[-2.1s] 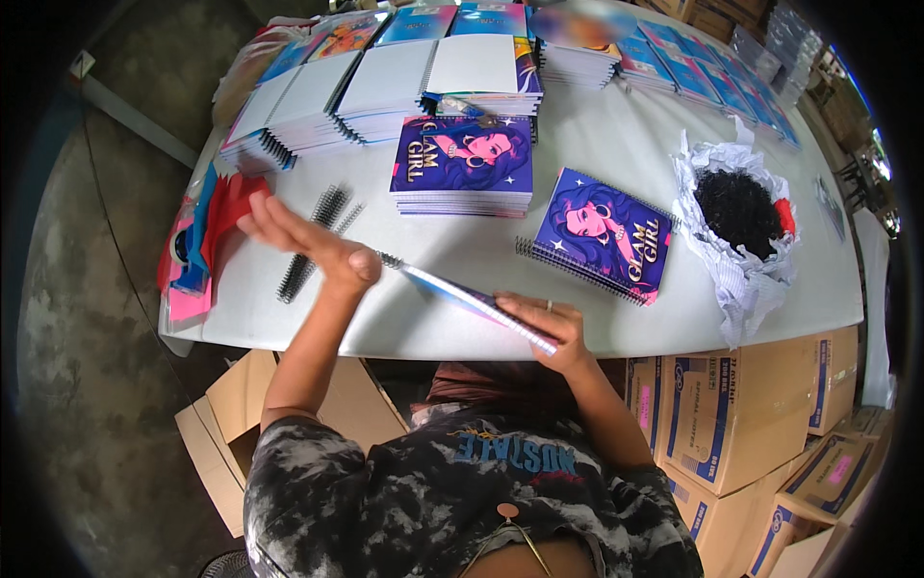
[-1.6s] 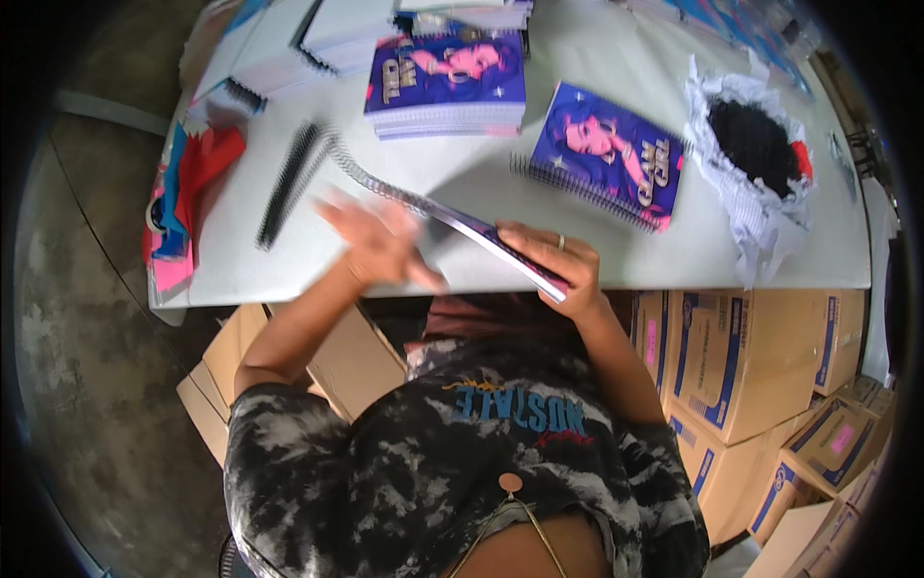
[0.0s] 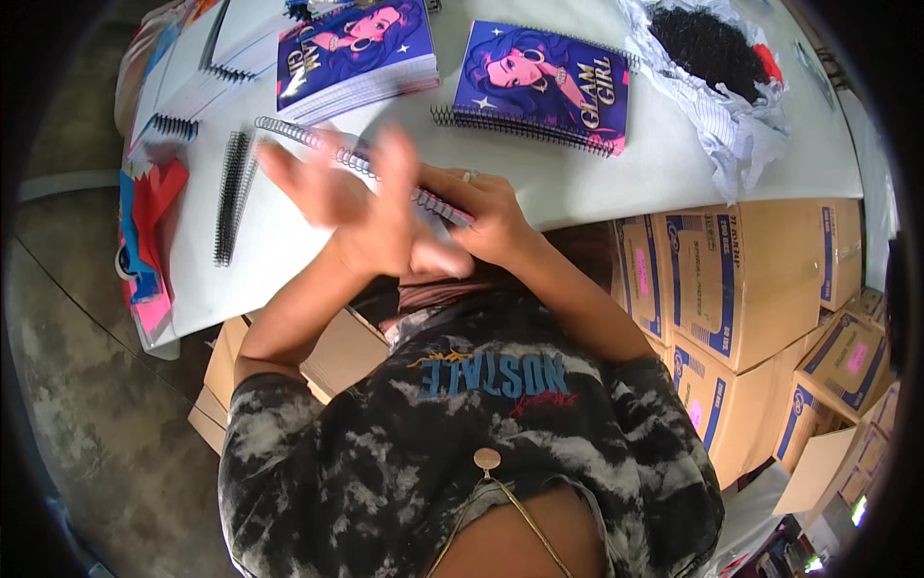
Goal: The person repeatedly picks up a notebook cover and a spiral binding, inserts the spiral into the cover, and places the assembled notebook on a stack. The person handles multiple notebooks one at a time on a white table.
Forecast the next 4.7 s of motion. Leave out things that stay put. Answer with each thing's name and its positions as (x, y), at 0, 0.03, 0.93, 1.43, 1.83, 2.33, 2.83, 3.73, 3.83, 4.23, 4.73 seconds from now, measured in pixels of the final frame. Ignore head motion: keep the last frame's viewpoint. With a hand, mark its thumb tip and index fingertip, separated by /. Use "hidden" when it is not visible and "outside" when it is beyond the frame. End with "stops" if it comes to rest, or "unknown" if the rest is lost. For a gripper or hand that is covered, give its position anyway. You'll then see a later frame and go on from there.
purple Glam Girl notebook: (400, 198) (402, 201) (485, 196) (552, 72) (544, 74) (536, 71) stops
purple Glam Girl notebook: (354, 49) (354, 49) (354, 49) (354, 49) (354, 49) (353, 49) (390, 62) (444, 153) (446, 145) (443, 153) (443, 153)
black spiral coil: (346, 156) (343, 162) (525, 149) (564, 31) (552, 30) (549, 26) hidden hidden hidden hidden hidden
black spiral coil: hidden hidden hidden hidden hidden hidden hidden (240, 184) (281, 177) (274, 174) (269, 182)
left hand: (479, 288)/(441, 181) (483, 282)/(440, 171) (467, 127)/(467, 119) (480, 71)/(466, 58) (467, 77)/(460, 106) (392, 80)/(381, 41) (299, 122)/(303, 95) (236, 154)/(258, 158) (281, 149)/(298, 161) (294, 124)/(314, 154) (295, 130)/(302, 152)
right hand: (429, 213)/(413, 165) (429, 211)/(414, 165) (502, 153)/(516, 135) (619, 114)/(628, 103) (617, 92)/(624, 89) (633, 104)/(665, 97) (530, 92)/(510, 66) (500, 154)/(490, 130) (502, 146)/(493, 121) (499, 155)/(488, 129) (499, 158)/(487, 132)

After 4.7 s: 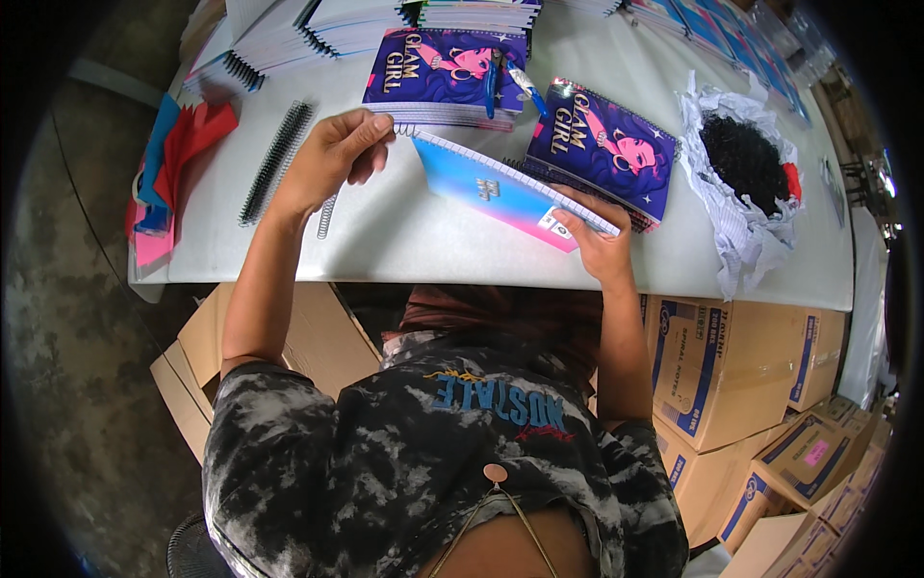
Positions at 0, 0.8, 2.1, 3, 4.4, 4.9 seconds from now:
purple Glam Girl notebook: (505, 192) (506, 195) (476, 226) (472, 237) (507, 244) (564, 216)
black spiral coil: (344, 159) (370, 140) (369, 146) (400, 154) (562, 210) hidden
left hand: (389, 121)/(384, 144) (403, 144)/(407, 124) (464, 262)/(427, 165) (460, 291)/(449, 190) (508, 191)/(519, 183) (532, 165)/(522, 90)
right hand: (556, 213)/(553, 187) (556, 216)/(551, 191) (508, 243)/(500, 216) (491, 236)/(487, 205) (517, 208)/(536, 193) (622, 194)/(659, 184)

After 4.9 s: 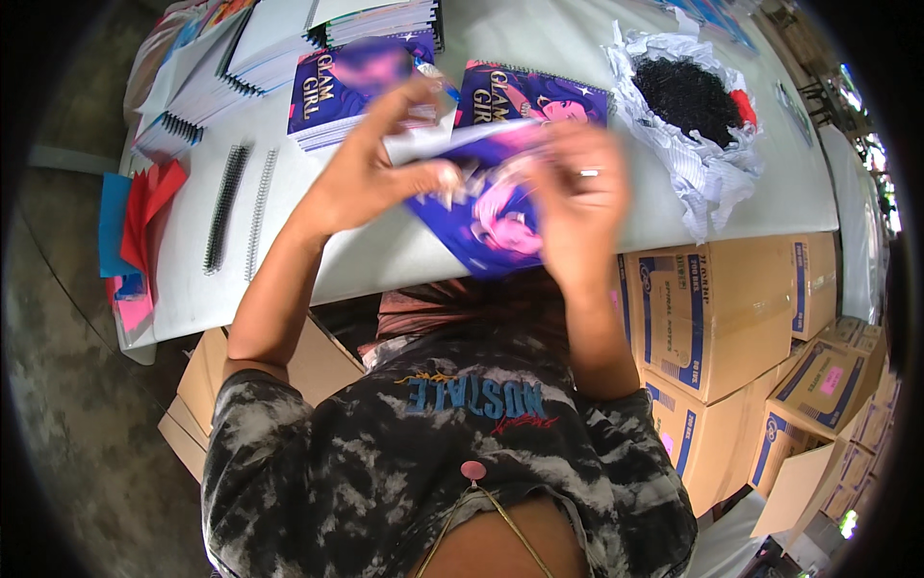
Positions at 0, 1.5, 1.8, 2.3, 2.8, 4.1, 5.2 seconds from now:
purple Glam Girl notebook: (361, 84) (361, 84) (351, 83) (404, 51) (424, 198) (421, 201) (415, 234)
black spiral coil: (260, 212) (260, 212) (260, 212) (260, 212) (295, 178) (262, 204) (283, 189)
dark blue pen: hidden (322, 32) (388, 60) stops
left hand: (442, 154)/(417, 83) (312, 50)/(307, 43) (369, 102)/(366, 86) (322, 103)/(322, 80) (312, 180)/(305, 167) (319, 199)/(323, 163) (331, 236)/(247, 167)
right hand: (541, 159)/(578, 138) (574, 431)/(543, 431) (554, 512)/(531, 513) (532, 142)/(499, 102) (480, 211)/(475, 190) (484, 209)/(473, 183) (457, 253)/(447, 219)

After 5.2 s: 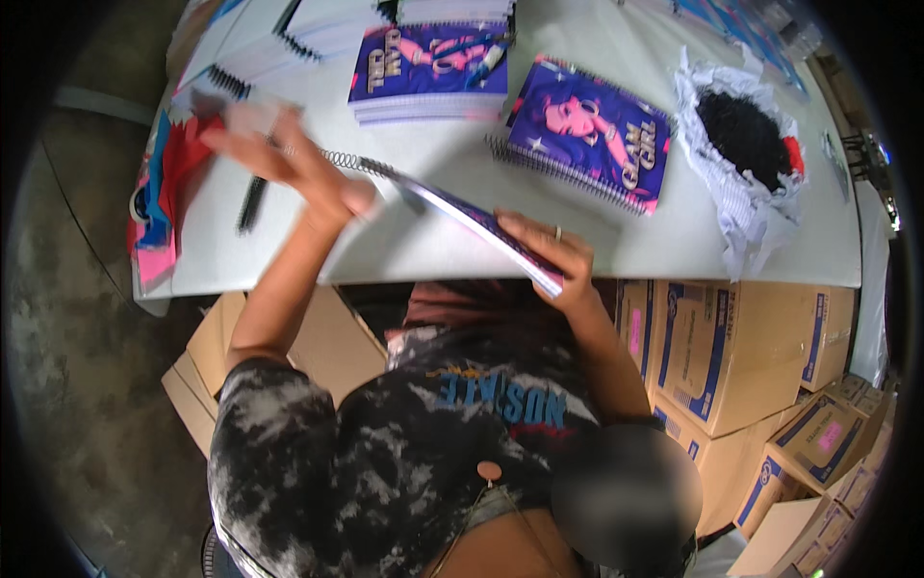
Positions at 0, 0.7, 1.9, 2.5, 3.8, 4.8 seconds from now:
purple Glam Girl notebook: (474, 228) (466, 240) (452, 222) (529, 190) (585, 192) (596, 122)
black spiral coil: (344, 160) (376, 176) (423, 171) (547, 172) hidden (616, 83)
left hand: (382, 216)/(302, 132) (443, 237)/(387, 138) (502, 269)/(484, 178) (534, 291)/(509, 175) (549, 155)/(552, 136) (524, 108)/(510, 117)
right hand: (510, 252)/(506, 217) (505, 253)/(499, 222) (470, 235)/(471, 193) (480, 265)/(514, 186) (646, 189)/(673, 174) (648, 156)/(662, 159)

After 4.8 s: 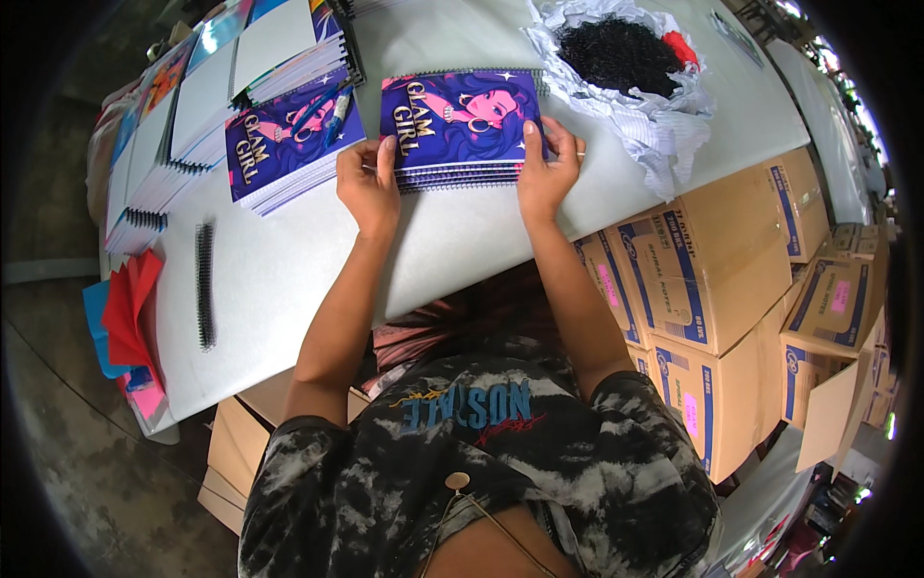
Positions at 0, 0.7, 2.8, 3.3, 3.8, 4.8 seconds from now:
purple Glam Girl notebook: (293, 134) (293, 134) (216, 170) (161, 251) (352, 240) (369, 213)
left hand: (389, 139)/(382, 152) (375, 136)/(382, 154) (175, 213)/(167, 205) (147, 321)/(151, 283) (306, 261)/(291, 234) (190, 238)/(189, 234)

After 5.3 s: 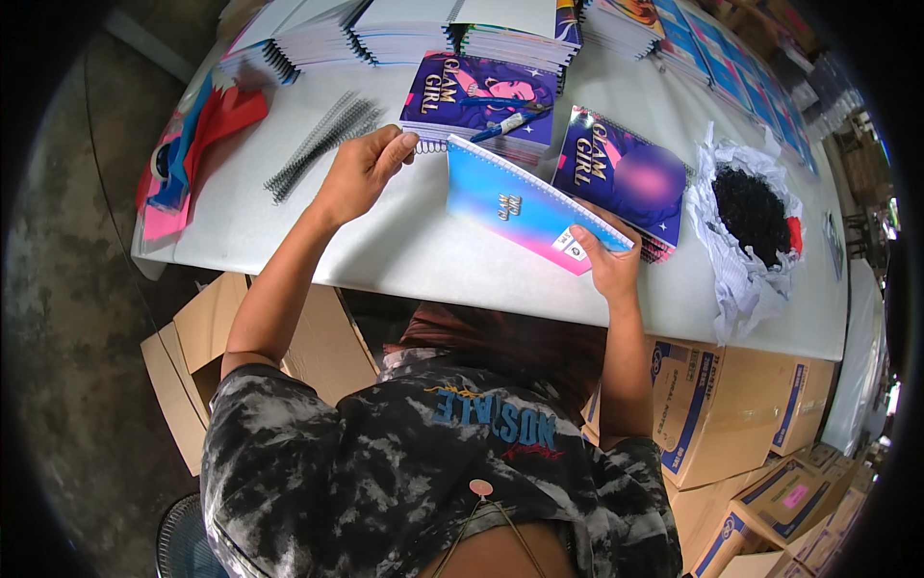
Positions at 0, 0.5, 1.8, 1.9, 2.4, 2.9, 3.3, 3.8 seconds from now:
purple Glam Girl notebook: (527, 208) (523, 218) (490, 243) (476, 240) (485, 240) (479, 251) (484, 236) (486, 244)
black spiral coil: (375, 156) (370, 154) (379, 153) (399, 168) (388, 165) (418, 192) (433, 168) (461, 205)
left hand: (413, 138)/(402, 161) (421, 165)/(419, 139) (449, 272)/(409, 181) (437, 216)/(341, 109) (463, 184)/(424, 151) (447, 236)/(388, 131) (466, 277)/(448, 184) (512, 291)/(500, 184)
right hand: (574, 228)/(574, 204) (571, 239)/(568, 216) (526, 269)/(521, 244) (524, 271)/(518, 244) (529, 262)/(524, 237) (526, 270)/(517, 243) (523, 263)/(520, 236) (515, 256)/(513, 229)

